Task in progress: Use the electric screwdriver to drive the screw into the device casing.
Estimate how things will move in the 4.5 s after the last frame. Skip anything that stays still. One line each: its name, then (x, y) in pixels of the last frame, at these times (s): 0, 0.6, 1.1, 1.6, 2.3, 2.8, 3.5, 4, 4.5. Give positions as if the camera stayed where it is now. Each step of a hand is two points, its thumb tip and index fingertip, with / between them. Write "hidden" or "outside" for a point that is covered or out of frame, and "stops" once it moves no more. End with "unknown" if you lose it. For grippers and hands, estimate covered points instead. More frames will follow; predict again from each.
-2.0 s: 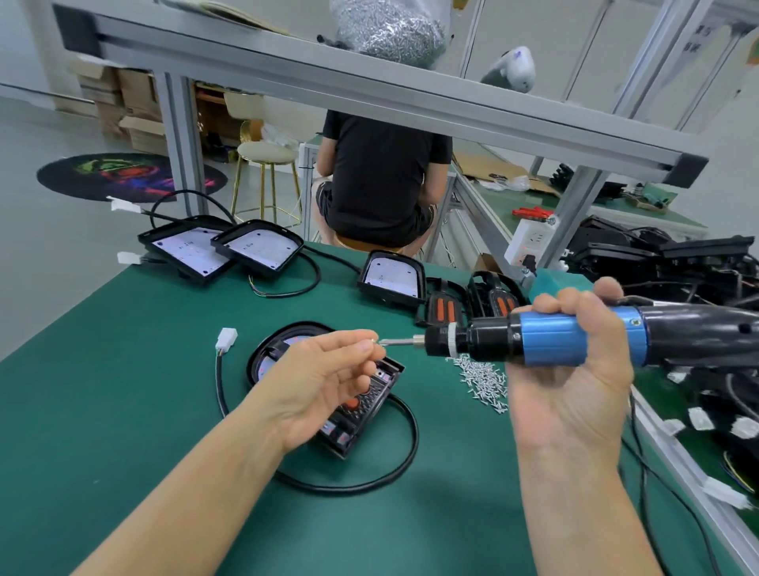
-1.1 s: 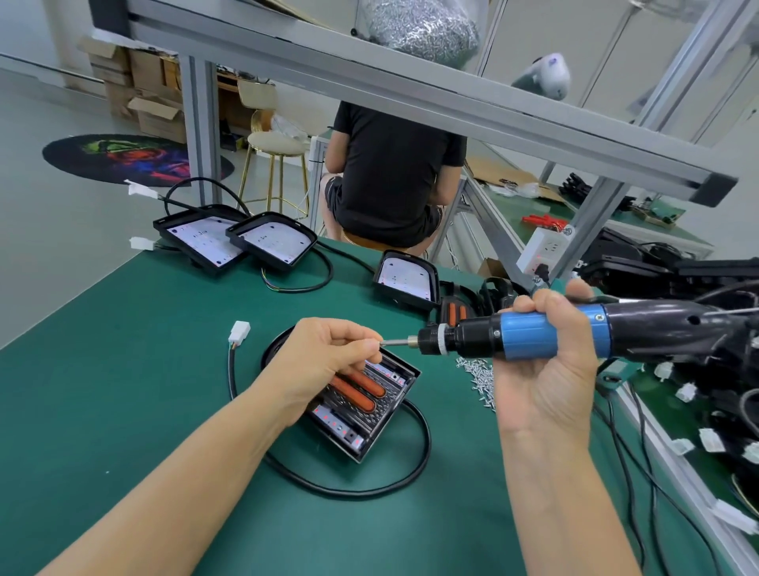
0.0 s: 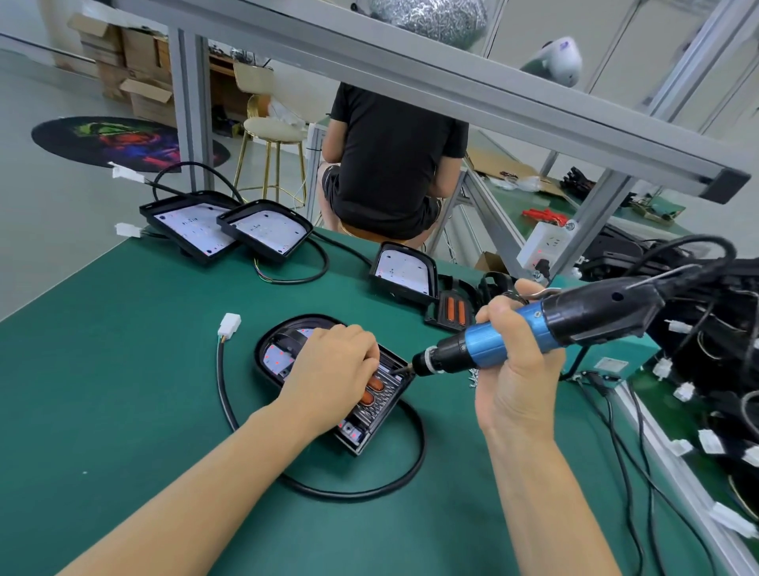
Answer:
blue and black electric screwdriver: (512, 336) (499, 324) (604, 352) (685, 423) (743, 431) (731, 414) (710, 407) hidden hidden
left hand: (372, 349)/(372, 361) (372, 352)/(372, 362) (371, 356)/(376, 370) (478, 385)/(481, 393) (503, 377)/(511, 380) stops
right hand: (488, 306)/(516, 287) (466, 295)/(494, 298) (588, 313)/(623, 307) (674, 381)/(718, 383) (720, 383)/outside (712, 367)/outside (691, 362)/(740, 365) unknown

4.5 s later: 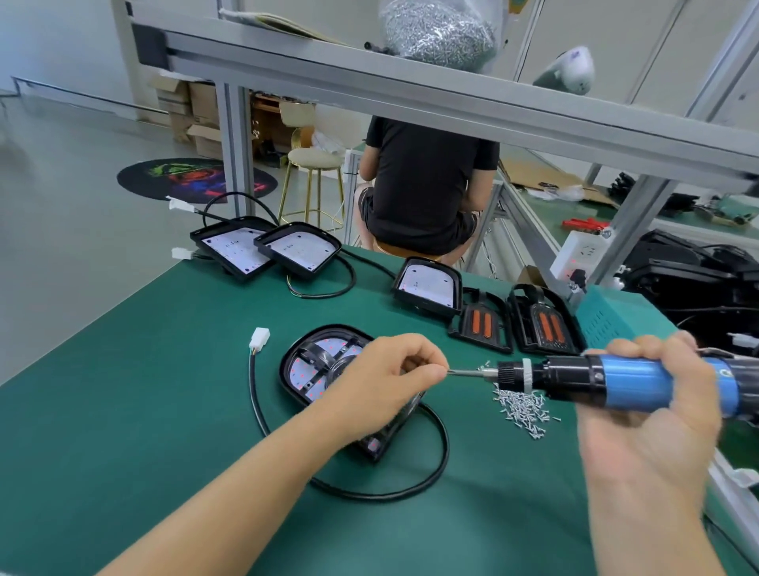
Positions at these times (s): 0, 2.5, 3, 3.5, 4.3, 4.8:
blue and black electric screwdriver: hidden hidden (716, 454) (713, 442) (649, 429) (666, 411)
small silver screw: hidden hidden hidden hidden (499, 418) (478, 415)

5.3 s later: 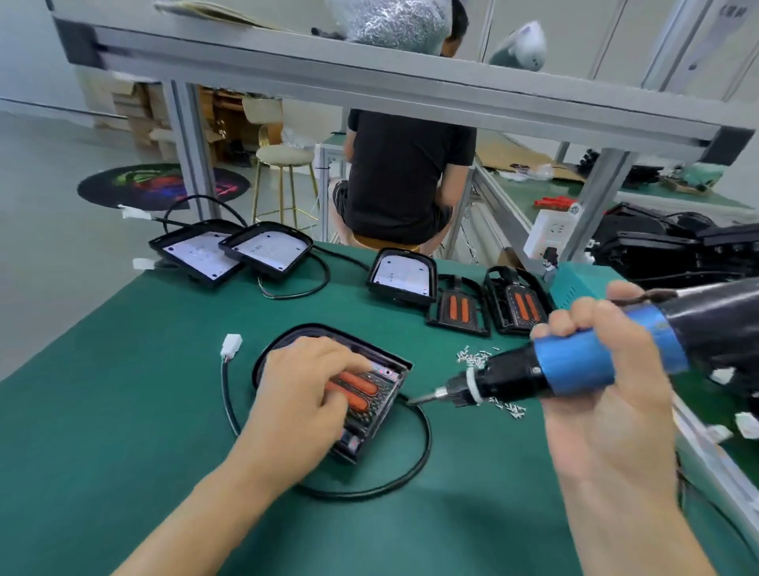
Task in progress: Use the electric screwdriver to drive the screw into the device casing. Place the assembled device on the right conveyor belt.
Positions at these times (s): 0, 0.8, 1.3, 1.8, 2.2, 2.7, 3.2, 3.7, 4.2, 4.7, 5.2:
blue and black electric screwdriver: (602, 354) (377, 356) (365, 349) (372, 351) (377, 356) (528, 347) (630, 415) (610, 434) (601, 443) (604, 441) (606, 439)
left hand: (331, 396)/(371, 374) (323, 449)/(349, 413) (329, 443)/(350, 408) (329, 440)/(349, 406) (328, 442)/(349, 409) (312, 441)/(349, 411) (308, 442)/(346, 410) (302, 441)/(346, 412) (303, 442)/(347, 413) (299, 440)/(345, 412) (241, 394)/(242, 360)
right hand: (586, 315)/(617, 296) (369, 328)/(384, 298) (358, 325)/(372, 295) (361, 334)/(374, 333) (365, 336)/(381, 329) (521, 290)/(555, 263) (575, 373)/(635, 368) (569, 400)/(625, 405) (562, 391)/(609, 408) (483, 349)/(509, 331) (373, 368)/(374, 372)

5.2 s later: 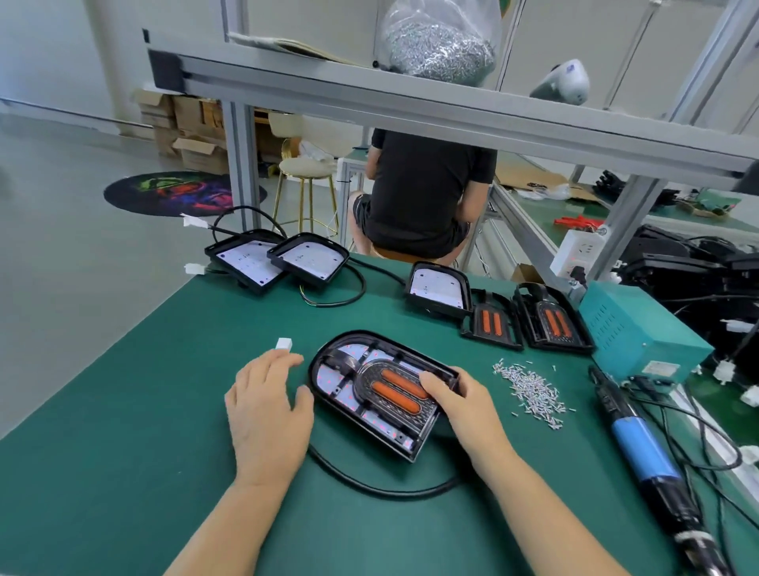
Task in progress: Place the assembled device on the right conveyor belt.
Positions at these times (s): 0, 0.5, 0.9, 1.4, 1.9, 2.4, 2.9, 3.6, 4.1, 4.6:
black lamp casing with orange-striped insert and cable: (382, 390) (383, 389) (393, 378) (406, 362) (523, 338) outside outside outside outside outside
left hand: (298, 393)/(300, 361) (304, 409)/(289, 430) (349, 378)/(350, 391) (377, 361)/(381, 334) (490, 316)/(509, 275) outside outside outside outside outside
right hand: (420, 375)/(419, 378) (422, 374)/(423, 384) (428, 375)/(434, 379) (432, 389)/(444, 369) (543, 367)/(557, 328) outside outside outside outside outside

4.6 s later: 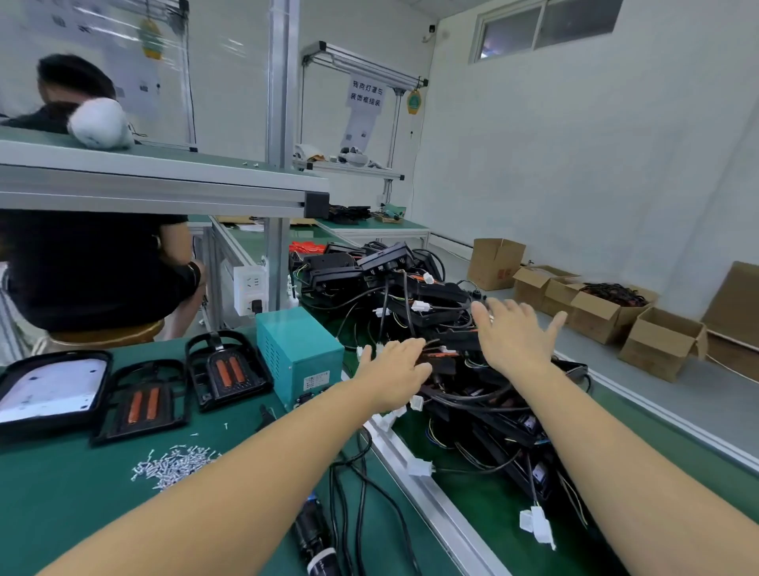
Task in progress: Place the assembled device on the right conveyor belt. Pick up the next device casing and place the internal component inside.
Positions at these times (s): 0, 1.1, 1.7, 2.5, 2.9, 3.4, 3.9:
left hand: (422, 362)/(420, 346) (9, 511)/outside outside outside outside outside outside
right hand: (483, 302)/(486, 305) (46, 488)/(87, 431) outside/(17, 389) outside outside outside outside

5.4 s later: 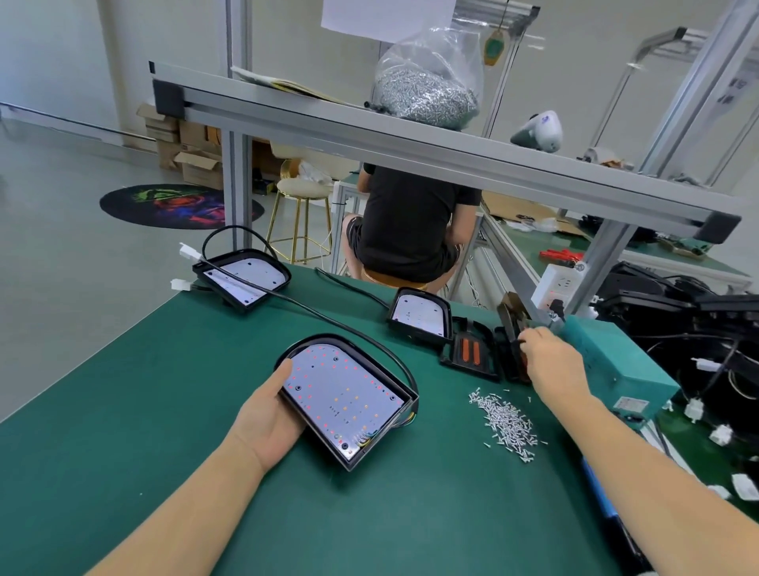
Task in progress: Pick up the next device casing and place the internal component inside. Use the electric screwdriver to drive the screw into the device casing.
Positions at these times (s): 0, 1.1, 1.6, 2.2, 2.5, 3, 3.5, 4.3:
blue and black electric screwdriver: (601, 489) (601, 489) (601, 489) (603, 485) (599, 483) (599, 483) (614, 468) (693, 380)
black insert with two orange strips: (517, 335) (353, 396) (346, 402) stops
left hand: (292, 362)/(319, 361) (300, 361)/(327, 360) (275, 396)/(286, 388) (486, 444)/(496, 443) (485, 440)/(490, 426) (488, 428)/(488, 436) (491, 450)/(505, 446) (436, 422)/(446, 421)
right hand: (536, 352)/(527, 339) (387, 458)/(370, 475) (532, 440)/(532, 405) (580, 472)/(608, 465) (576, 469)/(610, 472) (576, 466)/(610, 476) (586, 478)/(607, 474) (679, 330)/(695, 318)

